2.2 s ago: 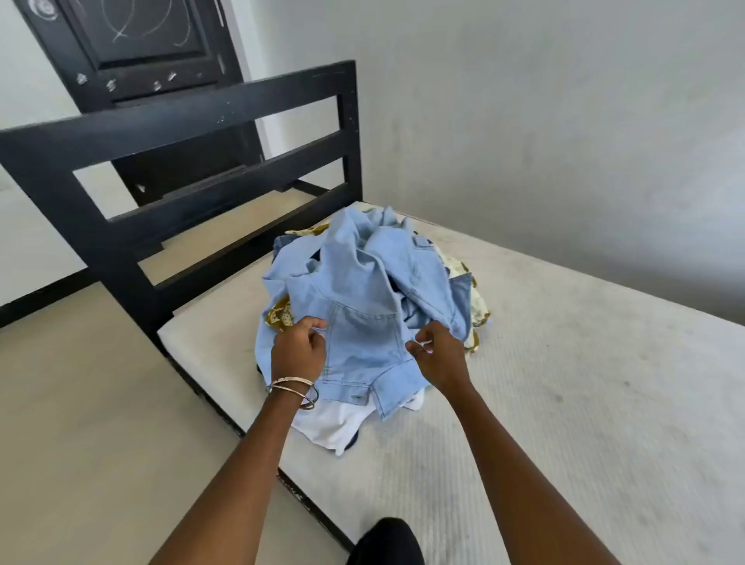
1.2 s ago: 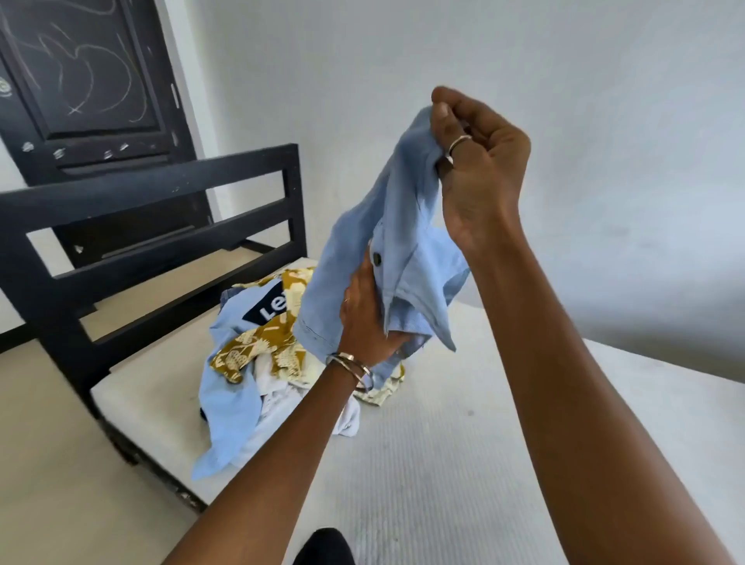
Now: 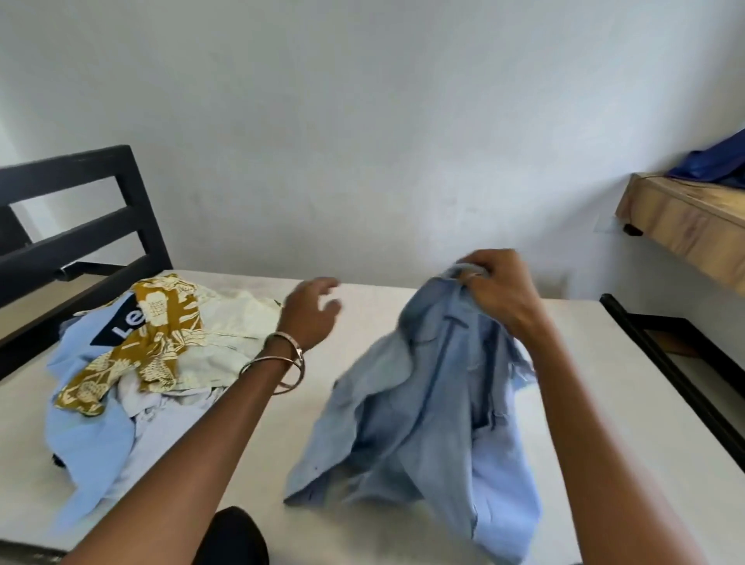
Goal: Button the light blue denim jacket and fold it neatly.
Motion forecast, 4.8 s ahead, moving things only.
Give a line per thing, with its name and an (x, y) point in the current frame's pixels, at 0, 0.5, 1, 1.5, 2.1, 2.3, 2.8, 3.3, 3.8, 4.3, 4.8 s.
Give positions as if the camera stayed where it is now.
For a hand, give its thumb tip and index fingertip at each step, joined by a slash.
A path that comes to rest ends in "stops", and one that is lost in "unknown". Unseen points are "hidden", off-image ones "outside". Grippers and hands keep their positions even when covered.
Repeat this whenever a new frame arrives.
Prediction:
light blue denim jacket: (425, 414) (420, 394) (403, 411) (414, 499) (415, 508) (411, 509) (415, 499) (417, 483) (411, 499) (402, 507) (406, 503)
left hand: (341, 302)/(337, 287) (366, 340)/(362, 348) (335, 293)/(343, 308) (319, 419)/(303, 425) (310, 429)/(299, 434) (323, 427)/(306, 443) (319, 427)/(320, 422) (318, 400)/(312, 398) (390, 485)/(375, 446) (376, 482)/(371, 483) (402, 469)/(397, 467)
right hand: (464, 273)/(448, 275) (467, 292)/(433, 227) (506, 322)/(515, 342) (485, 424)/(500, 424) (469, 458)/(487, 438) (464, 453)/(469, 431) (469, 442)/(467, 427) (495, 408)/(502, 419) (408, 496)/(411, 470) (411, 507)/(421, 487) (414, 477)/(416, 454)

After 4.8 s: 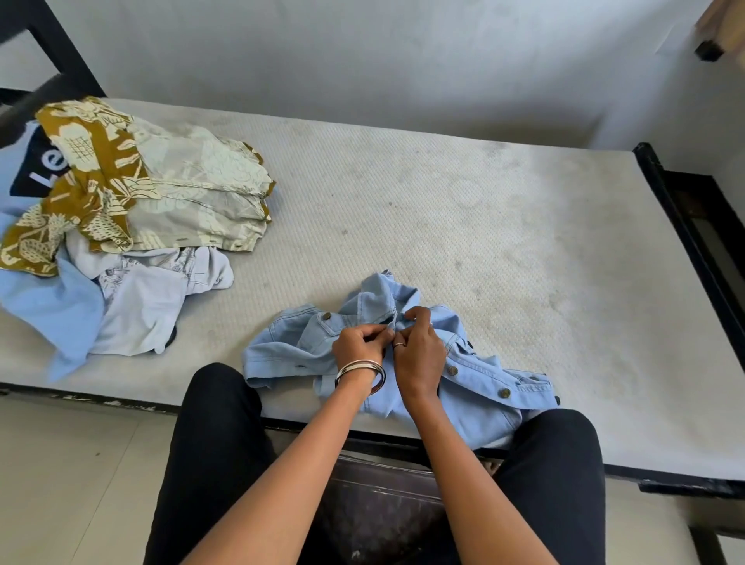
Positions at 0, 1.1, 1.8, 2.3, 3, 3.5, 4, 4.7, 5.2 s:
light blue denim jacket: (396, 361) (399, 362) (401, 360) (386, 302) (399, 301) (406, 295) (400, 315) stops
left hand: (392, 331)/(387, 328) (402, 334)/(401, 332) (398, 321)/(381, 303) (308, 328)/(292, 318) (333, 248)/(333, 254) (368, 328)/(369, 325) (359, 355)/(352, 364) (372, 360)/(365, 344) (378, 349)/(379, 339)
right hand: (405, 339)/(408, 318) (419, 334)/(421, 317) (410, 285)/(398, 279) (446, 278)/(448, 260) (457, 320)/(473, 326) (426, 343)/(415, 347) (399, 367)/(396, 362) (384, 366)/(383, 365) (395, 358)/(392, 354)

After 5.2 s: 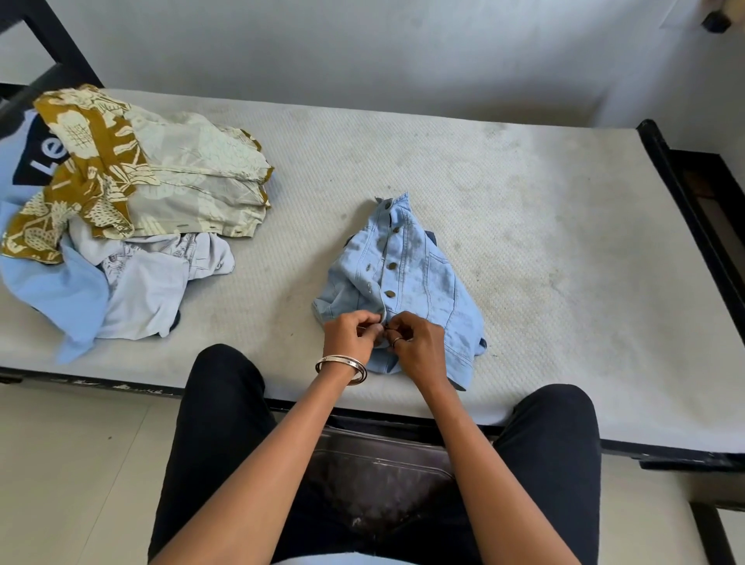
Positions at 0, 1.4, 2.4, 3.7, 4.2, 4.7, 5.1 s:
light blue denim jacket: (399, 294) (400, 281) (398, 287) (398, 271) (421, 217) (412, 199) (400, 275)
left hand: (377, 327)/(378, 318) (377, 310)/(376, 309) (335, 295)/(310, 289) (284, 292)/(273, 286) (319, 140)/(335, 138) (291, 215)/(298, 185) (289, 340)/(300, 334)
right hand: (393, 336)/(391, 332) (388, 307)/(388, 295) (397, 308)/(423, 272) (518, 304)/(513, 302) (492, 170)/(509, 161) (530, 242)/(524, 225) (514, 361)/(509, 353)

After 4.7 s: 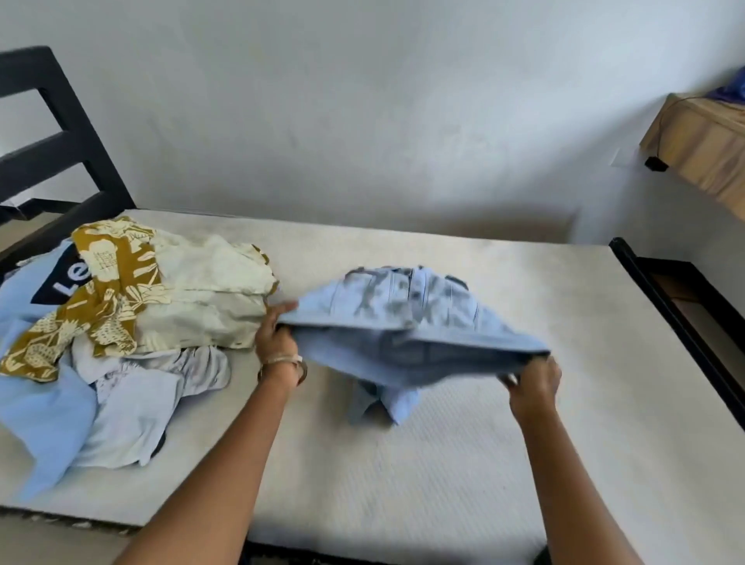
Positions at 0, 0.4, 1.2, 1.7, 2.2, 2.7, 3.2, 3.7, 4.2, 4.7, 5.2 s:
light blue denim jacket: (407, 328) (398, 399) stops
left hand: (291, 343)/(300, 317) (278, 476)/(290, 467) (400, 449)/(379, 440) (404, 434)/(384, 441) (389, 451)/(384, 442) (388, 456)/(390, 450) (394, 456)/(392, 452) (386, 467)/(392, 465) (386, 413)/(387, 410) (385, 407)/(381, 422) (394, 409)/(388, 405)
right hand: (526, 372)/(518, 355) (527, 505)/(520, 493) (414, 462)/(407, 448) (417, 461)/(405, 457) (401, 449)/(398, 448) (410, 464)/(400, 453) (407, 459)/(402, 451) (401, 469)/(405, 465) (427, 426)/(420, 424) (400, 418)/(403, 415) (403, 414)/(398, 412)

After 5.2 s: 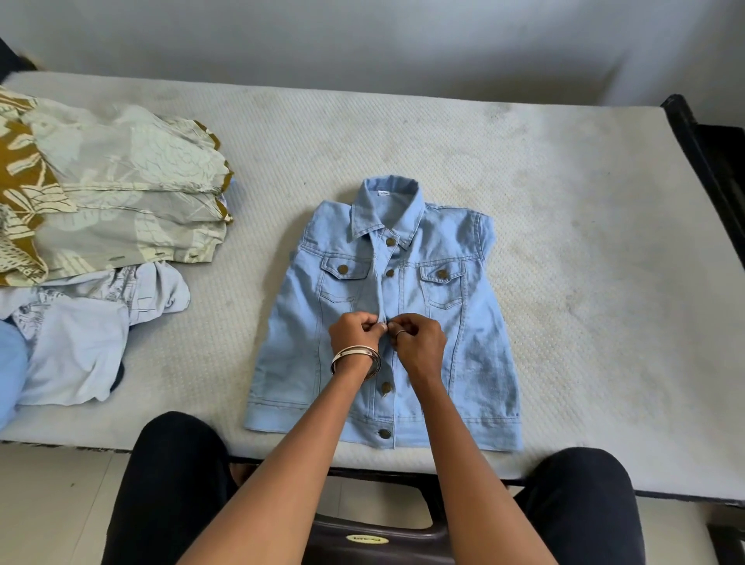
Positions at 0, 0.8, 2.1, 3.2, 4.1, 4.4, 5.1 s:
left hand: (385, 325)/(377, 320) (388, 335)/(384, 335) (377, 346)/(373, 353) (361, 323)/(349, 306) (388, 291)/(382, 280) (383, 296)/(385, 287) (391, 299)/(386, 299)
right hand: (395, 330)/(388, 329) (394, 332)/(391, 329) (397, 363)/(397, 351) (379, 294)/(382, 294) (392, 287)/(394, 283) (399, 297)/(397, 289) (394, 296)/(397, 302)

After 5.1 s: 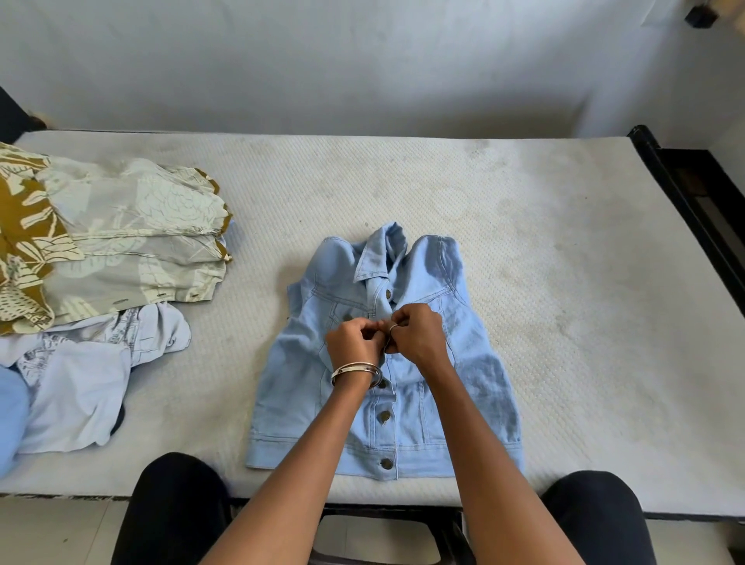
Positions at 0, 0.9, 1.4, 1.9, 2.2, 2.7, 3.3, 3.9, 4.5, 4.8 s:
light blue denim jacket: (387, 361) (386, 374) (384, 378) (381, 319) (379, 328) (379, 364) (386, 375) (353, 329) (459, 349) (440, 313)
left hand: (385, 329)/(381, 328) (345, 323)/(348, 327) (363, 317)/(366, 291) (233, 192)/(224, 189) (225, 251)/(219, 240) (268, 338)/(274, 328) (419, 291)/(394, 267) (221, 228)/(220, 224) (427, 270)/(420, 224) (294, 219)/(284, 202)
right hand: (389, 325)/(391, 331) (397, 425)/(390, 421) (382, 319)/(394, 277) (533, 202)/(532, 183) (508, 283)/(509, 278) (452, 341)/(474, 326) (397, 261)/(409, 230) (469, 271)/(462, 259) (521, 130)/(479, 114) (639, 97)/(587, 69)

